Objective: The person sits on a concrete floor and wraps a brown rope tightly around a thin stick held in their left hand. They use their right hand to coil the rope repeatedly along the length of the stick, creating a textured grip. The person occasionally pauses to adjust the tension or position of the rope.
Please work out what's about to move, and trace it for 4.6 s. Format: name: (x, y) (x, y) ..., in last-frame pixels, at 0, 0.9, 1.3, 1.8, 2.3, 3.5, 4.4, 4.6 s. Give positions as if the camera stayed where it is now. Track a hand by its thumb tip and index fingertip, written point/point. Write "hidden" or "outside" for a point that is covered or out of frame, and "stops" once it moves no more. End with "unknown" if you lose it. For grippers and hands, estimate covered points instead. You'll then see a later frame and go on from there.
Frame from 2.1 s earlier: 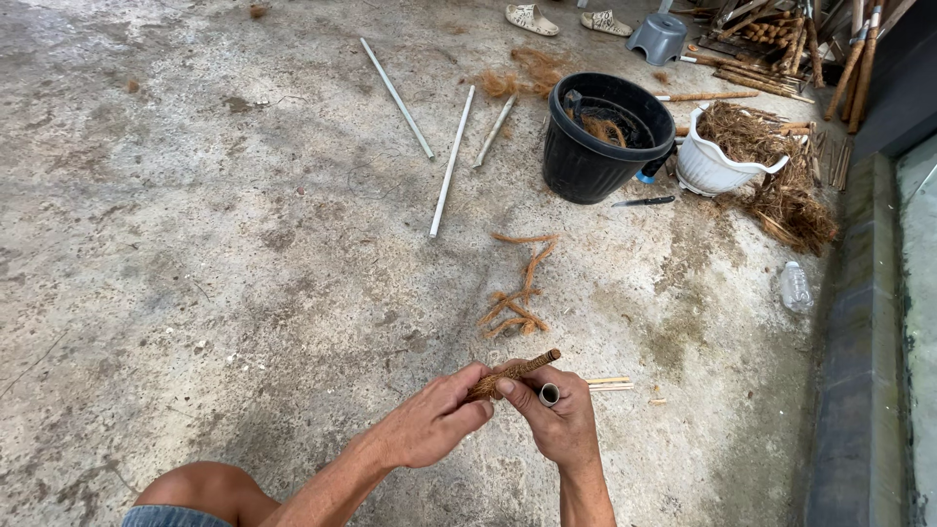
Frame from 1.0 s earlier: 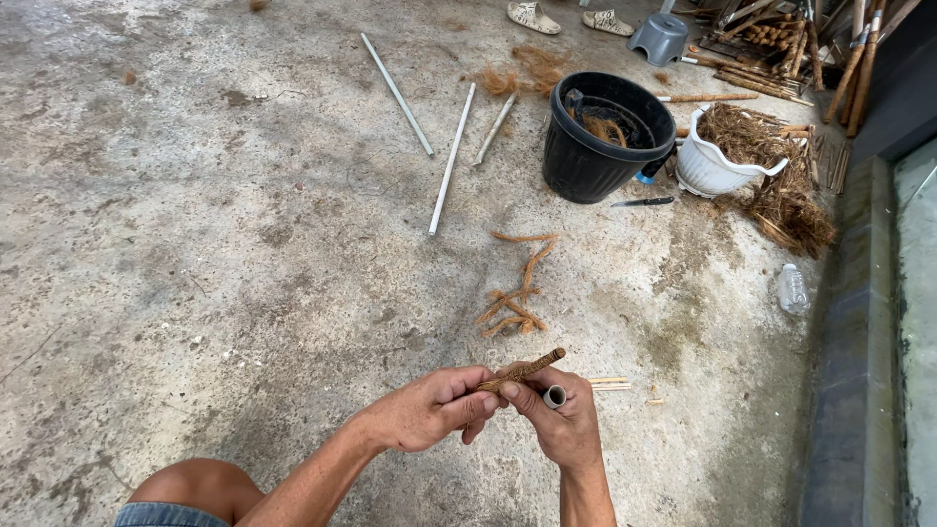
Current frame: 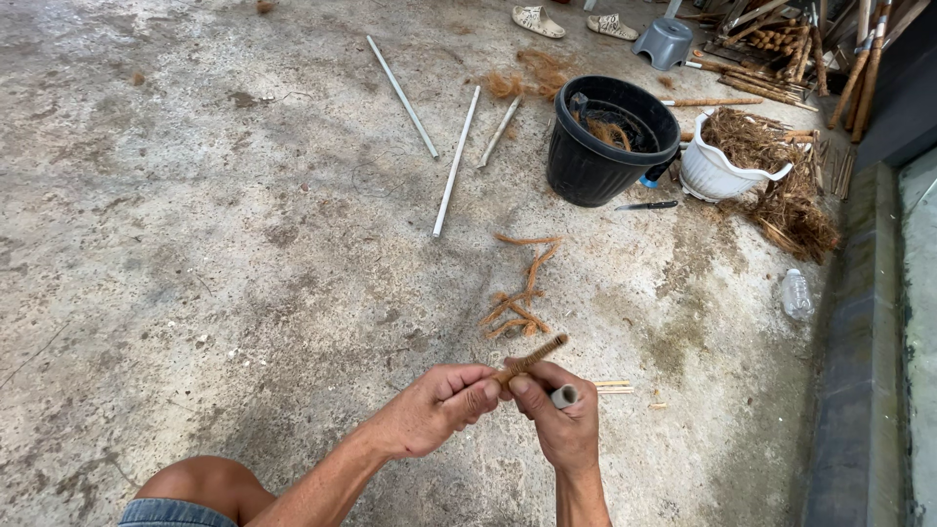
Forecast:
thin stick wrapped with brown fiber: (512, 370) (457, 320) (439, 312) (426, 321) (425, 307) (473, 439) (490, 457) (454, 381)
short white pipe thread spool: (564, 397) (539, 394) (504, 421) (470, 447) (505, 440) (531, 457) (524, 389) (496, 395)
left hand: (494, 387)/(500, 409) (446, 346)/(448, 323) (430, 330)/(429, 320) (412, 334)/(412, 332) (407, 333)/(414, 327) (430, 452)/(451, 441) (447, 469)/(465, 462) (425, 396)/(444, 391)
right hand: (523, 383)/(514, 365) (508, 371)/(509, 402) (475, 394)/(497, 428) (447, 415)/(474, 445) (470, 414)/(495, 442) (498, 414)/(525, 435) (484, 397)/(509, 411) (471, 398)/(481, 411)

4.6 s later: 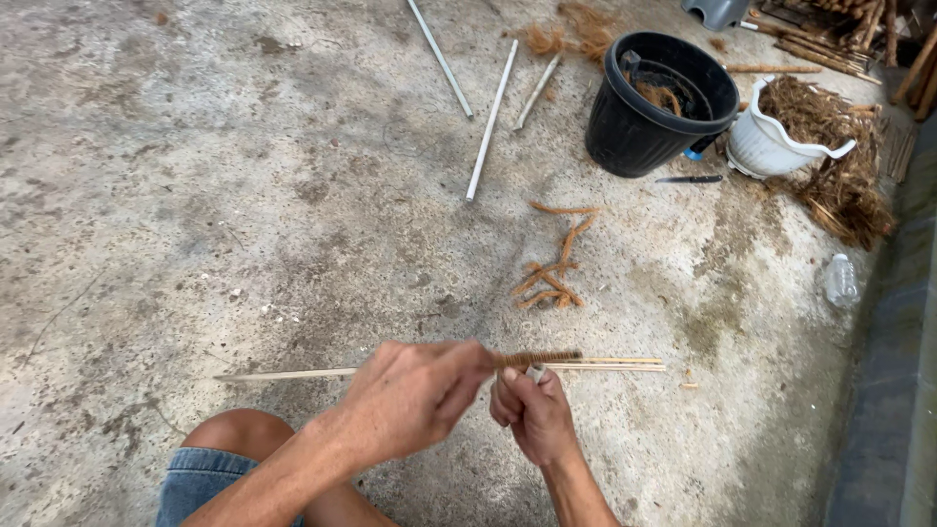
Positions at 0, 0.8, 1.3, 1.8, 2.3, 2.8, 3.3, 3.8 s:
thin stick wrapped with brown fiber: (502, 360) (485, 371) (508, 446) (496, 337) (465, 311) (461, 330) (502, 426) (529, 399)
short white pipe thread spool: (536, 375) (497, 443) (554, 395) (532, 383) (486, 426) (499, 458) (559, 416) (577, 359)
left hand: (473, 373)/(491, 369) (453, 374)/(458, 373) (479, 441)/(484, 446) (479, 355)/(483, 353) (452, 325)/(454, 323) (447, 339)/(444, 339) (481, 422)/(473, 427) (504, 405)/(512, 407)
right hand: (510, 376)/(520, 390) (486, 419)/(503, 430) (519, 401)/(544, 411) (510, 379)/(518, 400) (462, 407)/(486, 430) (485, 410)/(506, 440) (531, 379)/(555, 402) (538, 351)/(555, 371)

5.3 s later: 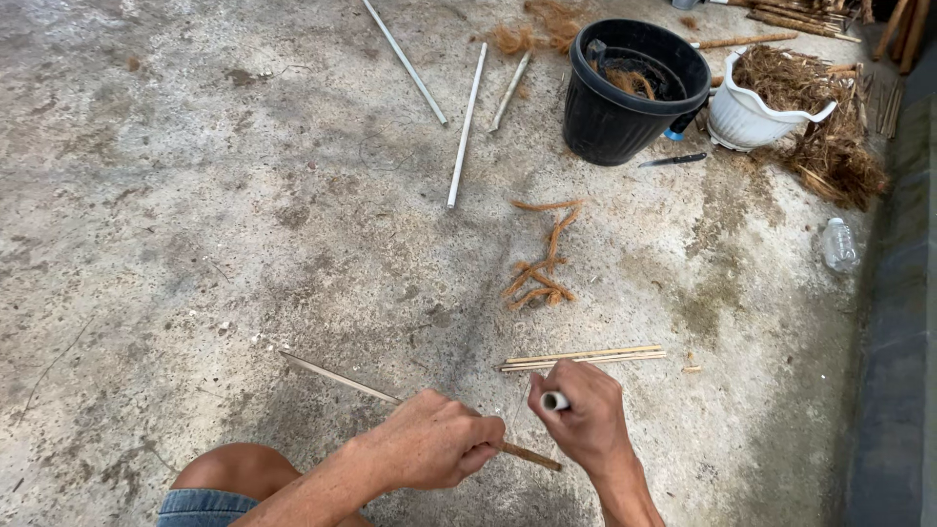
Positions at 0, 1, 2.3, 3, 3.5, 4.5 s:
thin stick wrapped with brown fiber: (509, 448) (450, 303) (514, 437) (468, 332) (484, 394) (483, 342)
short white pipe thread spool: (553, 401) (495, 422) (557, 376) (475, 438) (499, 437) (519, 401)
left hand: (485, 446)/(480, 451) (440, 322)/(437, 312) (485, 444)/(486, 447) (455, 348)/(453, 345) (472, 397)/(459, 404) (473, 359)/(472, 355)
right hand: (529, 378)/(549, 402) (469, 413)/(497, 432) (517, 383)/(542, 399) (456, 424)/(486, 437) (492, 424)/(509, 429) (485, 401)/(509, 418)

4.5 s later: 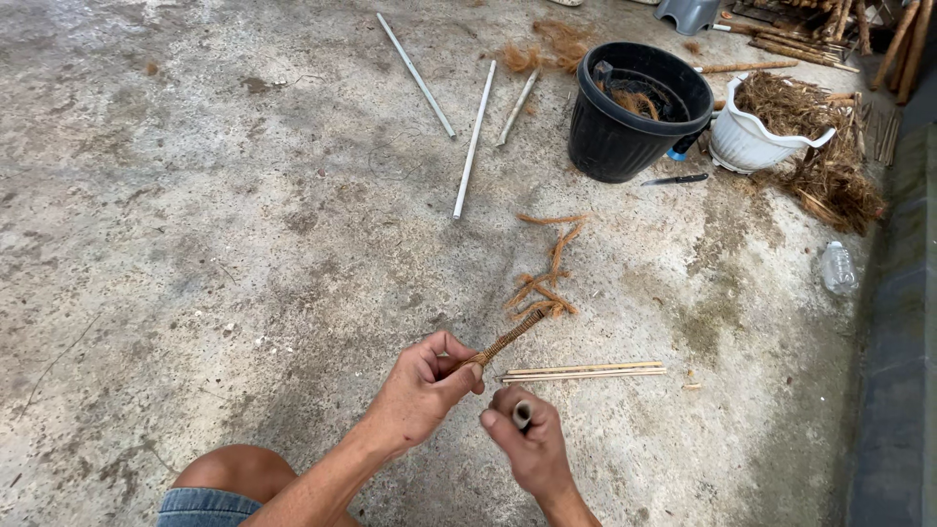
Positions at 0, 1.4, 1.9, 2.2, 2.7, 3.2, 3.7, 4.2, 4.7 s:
thin stick wrapped with brown fiber: (488, 354) (494, 354) (478, 341) (480, 348) (501, 416) (518, 455) (476, 335) (484, 384) (489, 447)
short white pipe thread spool: (521, 414) (491, 438) (495, 451) (504, 460) (535, 449) (566, 395) (518, 394) (491, 449) (523, 430)
left hand: (477, 370)/(477, 367) (478, 371)/(479, 371) (465, 359)/(463, 358) (463, 367)/(462, 366) (472, 412)/(475, 418) (489, 457)/(492, 463) (462, 354)/(461, 354) (461, 387)/(458, 396) (455, 450)/(460, 457)
right hand: (488, 413)/(511, 431) (471, 418)/(500, 435) (482, 422)/(503, 438) (494, 433)/(508, 446) (515, 408)/(536, 433) (528, 404)/(557, 417) (489, 392)/(504, 415) (487, 434)/(500, 440) (496, 429)/(524, 435)

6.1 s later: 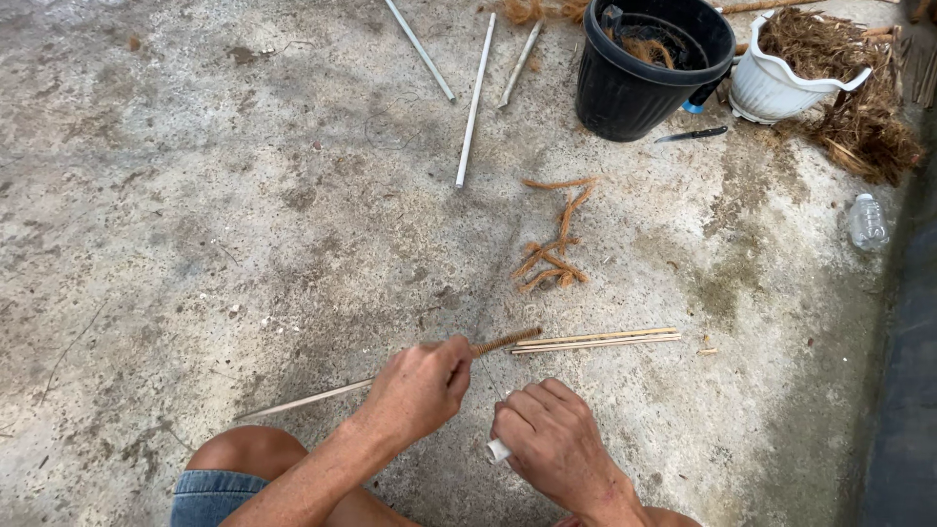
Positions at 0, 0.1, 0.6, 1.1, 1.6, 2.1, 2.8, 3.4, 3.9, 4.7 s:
thin stick wrapped with brown fiber: (480, 348) (490, 375) (514, 457) (486, 333) (487, 352) (499, 436) (493, 352) (466, 342) (497, 422) (490, 337)
short white pipe thread spool: (498, 449) (506, 456) (565, 401) (537, 384) (489, 438) (529, 416) (517, 396) (484, 439) (523, 430) (538, 383)
left hand: (456, 365)/(463, 371) (463, 382)/(468, 390) (480, 462)/(487, 466) (471, 355)/(468, 360) (465, 368)/(466, 376) (467, 435)/(470, 443) (476, 367)/(474, 368) (447, 361)/(452, 363) (471, 427)/(473, 429) (472, 361)/(472, 361)
right hand: (496, 429)/(511, 433) (502, 414)/(519, 432) (526, 405)/(556, 415) (502, 388)/(526, 409) (492, 432)/(501, 428) (512, 420)/(535, 426) (482, 396)/(510, 412) (479, 422)/(492, 429) (502, 405)/(523, 422) (505, 388)/(526, 411)

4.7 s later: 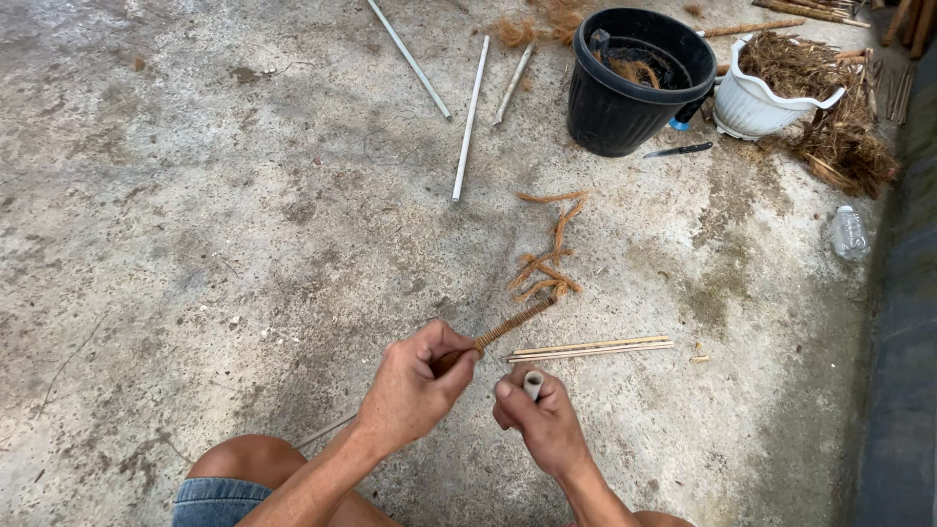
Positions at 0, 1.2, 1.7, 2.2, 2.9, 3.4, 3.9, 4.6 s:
thin stick wrapped with brown fiber: (486, 340) (513, 427) (499, 350) (536, 334) (553, 341) (568, 352) (560, 361) (567, 353)
short white pipe thread spool: (533, 384) (547, 390) (538, 375) (569, 366) (593, 357) (608, 360) (602, 370) (614, 358)
left hand: (469, 363)/(468, 363) (488, 437)/(485, 437) (492, 364)/(486, 355) (520, 359)/(505, 337) (525, 350)/(539, 359) (549, 347)/(560, 367) (569, 410)/(560, 376) (544, 401)/(534, 377)
right hand: (501, 389)/(522, 412) (511, 407)/(541, 415) (518, 368)/(520, 384) (534, 345)/(526, 338) (557, 356)/(561, 349) (574, 358)/(560, 350) (566, 370)/(555, 363) (584, 350)/(568, 338)

